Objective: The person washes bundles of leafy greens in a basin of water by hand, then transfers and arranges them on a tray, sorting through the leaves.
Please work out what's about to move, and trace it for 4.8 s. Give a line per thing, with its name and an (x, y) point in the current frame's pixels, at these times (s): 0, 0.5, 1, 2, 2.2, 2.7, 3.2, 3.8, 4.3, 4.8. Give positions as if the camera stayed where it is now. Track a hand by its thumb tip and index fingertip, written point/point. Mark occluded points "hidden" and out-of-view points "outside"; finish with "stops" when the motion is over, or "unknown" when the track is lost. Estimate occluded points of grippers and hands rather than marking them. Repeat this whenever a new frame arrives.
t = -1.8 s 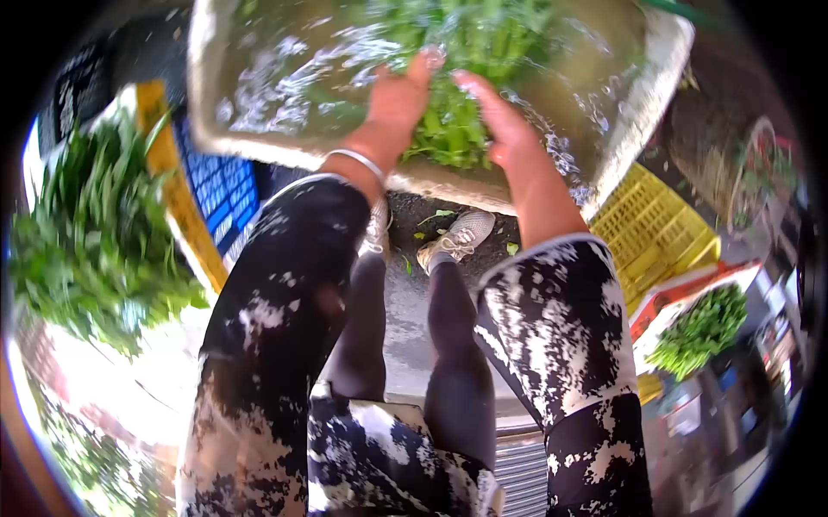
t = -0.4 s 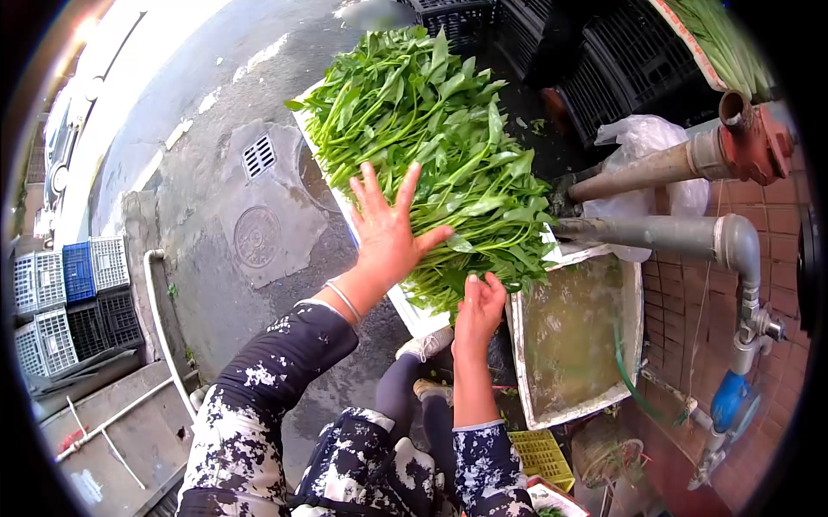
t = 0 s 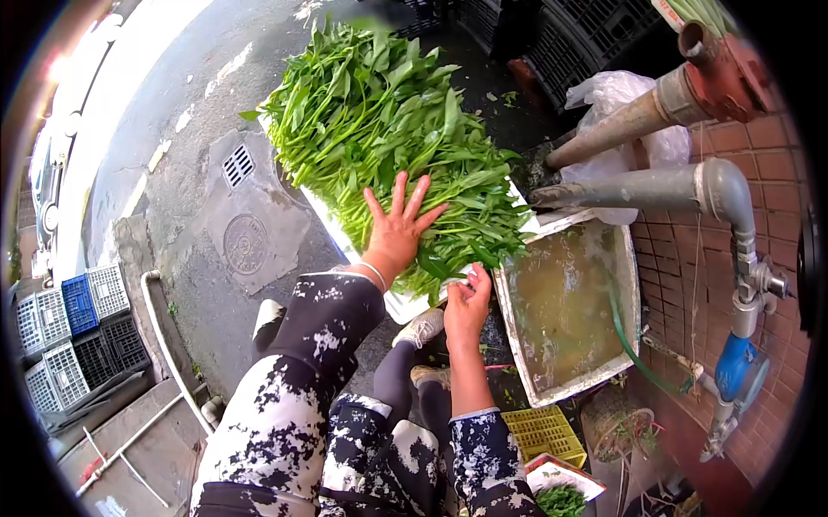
left hand: (415, 229)/(446, 202) (420, 309)/(437, 265) (239, 238)/(227, 203) (340, 108)/(357, 76) (341, 108)/(358, 77) unknown
right hand: (454, 285)/(475, 267) (511, 417)/(516, 408) (410, 268)/(419, 258) (275, 180)/(276, 183) (251, 206)/(258, 209) (259, 200)/(264, 199) (401, 324)/(428, 331) (356, 188)/(385, 169) (353, 249)/(367, 230) (415, 241)/(428, 244)

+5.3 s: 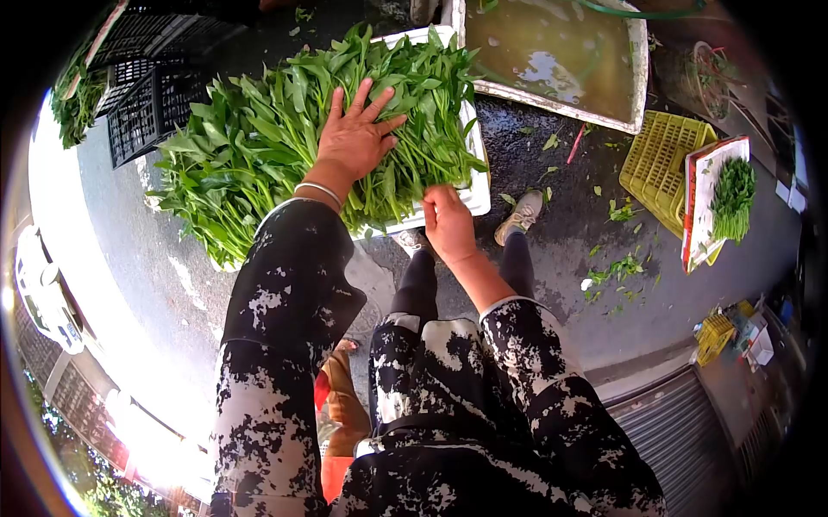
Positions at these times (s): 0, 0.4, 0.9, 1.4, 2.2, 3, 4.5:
small green leaf scrap: (428, 200) (504, 236) hidden hidden hidden hidden hidden
left hand: (395, 140)/(402, 114) (394, 138)/(402, 115) (419, 146)/(427, 120) (415, 147)/(414, 122) (675, 252)/(672, 237) (721, 213)/(713, 210) (720, 207)/(714, 199)
right hand: (425, 201)/(431, 197) (501, 253)/(505, 251) (410, 177)/(431, 151) (537, 223)/(534, 213) (661, 274)/(657, 270) (721, 238)/(713, 231) (733, 233)/(733, 232)

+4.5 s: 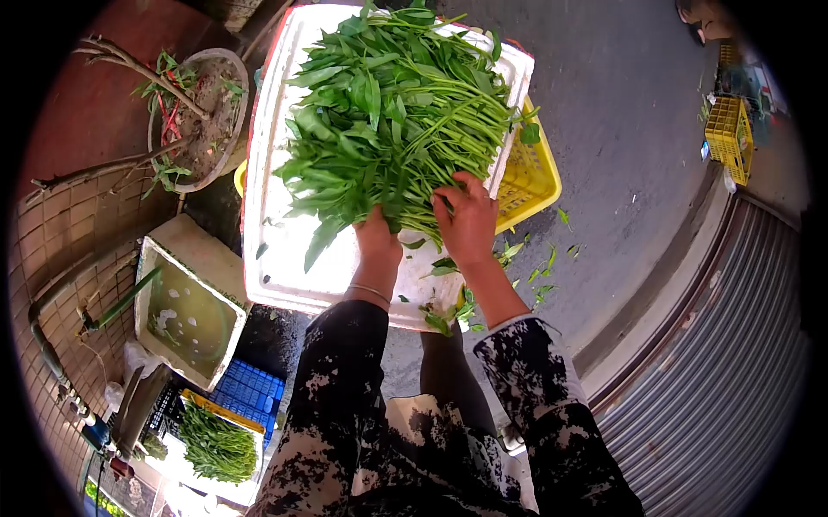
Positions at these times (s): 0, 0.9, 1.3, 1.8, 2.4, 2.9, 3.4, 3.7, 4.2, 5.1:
large bundle of leafy greens: (388, 149) (387, 151) (379, 157) (374, 166) (366, 172) (372, 180) (356, 202) (341, 218) (350, 244) (341, 247)
left hand: (378, 195)/(366, 192) (405, 158)/(389, 179) (396, 175)/(386, 186) (385, 221)/(377, 208) (412, 174)/(366, 222) (393, 214)/(368, 218) (382, 242)/(368, 228) (374, 275)/(365, 258) (353, 281)/(362, 272) (369, 286)/(361, 289)
right hand: (440, 196)/(445, 188) (422, 218)/(418, 187) (459, 120)/(484, 106) (424, 199)/(436, 166) (454, 197)/(448, 153) (433, 57)/(444, 38) (410, 156)/(406, 130) (379, 223)/(371, 199) (430, 217)/(418, 191) (366, 264)/(379, 215)

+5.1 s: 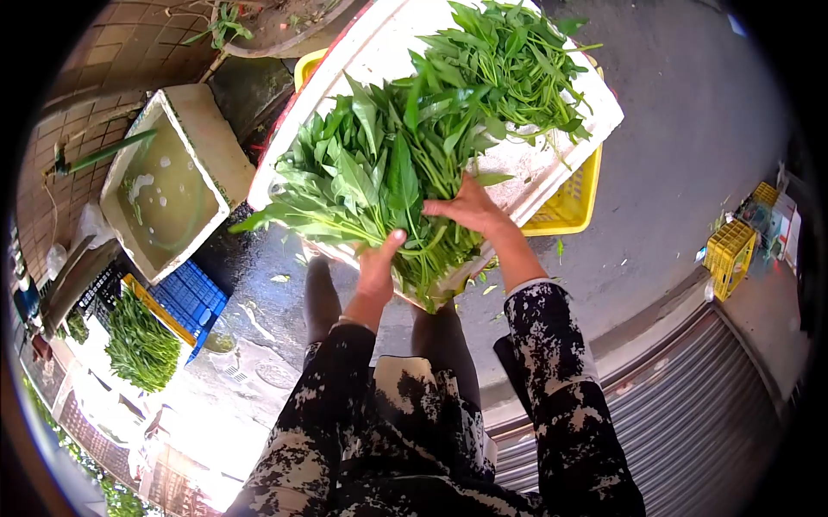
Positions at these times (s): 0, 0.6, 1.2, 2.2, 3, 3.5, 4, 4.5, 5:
large bundle of leafy greens: (386, 181) (331, 218) (166, 213) (205, 187) (183, 201) (188, 204) (191, 204) (167, 219) (133, 268)
left hand: (399, 232)/(375, 233) (281, 270)/(307, 254) (132, 236)/(148, 228) (177, 205)/(179, 219) (149, 214)/(151, 223) (150, 213)/(164, 206) (156, 210)/(169, 204) (130, 251)/(141, 233) (113, 312)/(122, 295)
right hand: (415, 209)/(438, 167) (348, 270)/(376, 242) (142, 223)/(169, 203) (187, 194)/(206, 182) (169, 203)/(193, 166) (167, 203)/(196, 191) (171, 195)/(174, 203) (153, 212)/(154, 220) (118, 285)/(128, 275)

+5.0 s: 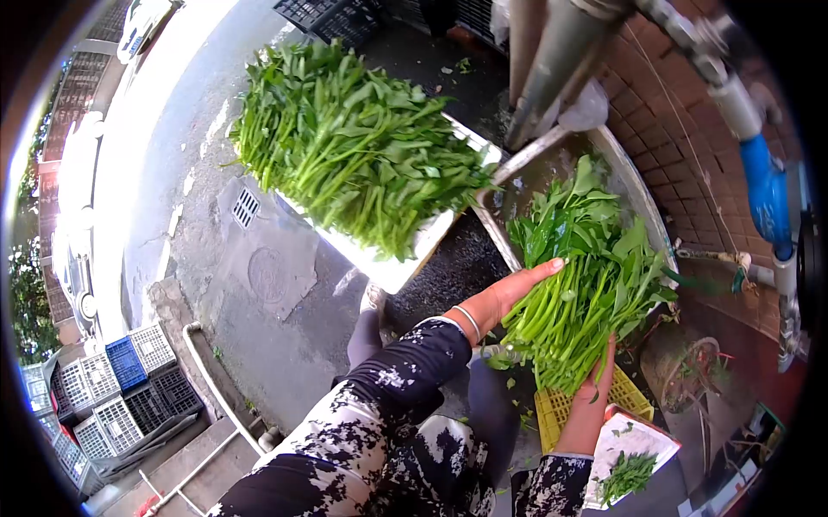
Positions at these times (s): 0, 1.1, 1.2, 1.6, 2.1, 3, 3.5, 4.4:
large bundle of leafy greens: (582, 284) (307, 123) (310, 127) (354, 136) stops
few sprigs of leafy greens: hidden hidden hidden hidden hidden (623, 483) (616, 505) (604, 471)
left hand: (559, 257)/(571, 278) (270, 109)/(245, 99) (266, 109)/(233, 91) (364, 228)/(370, 179) (530, 459)/(543, 444) (597, 497)/(600, 490) (617, 508)/(614, 506) (606, 476)/(598, 481)
right hand: (612, 328)/(597, 313) (291, 177)/(347, 170) (329, 194)/(366, 189) (405, 245)/(420, 223) (523, 487)/(523, 483) (625, 499)/(635, 493) (615, 516)/(618, 514) (614, 488)/(617, 484)

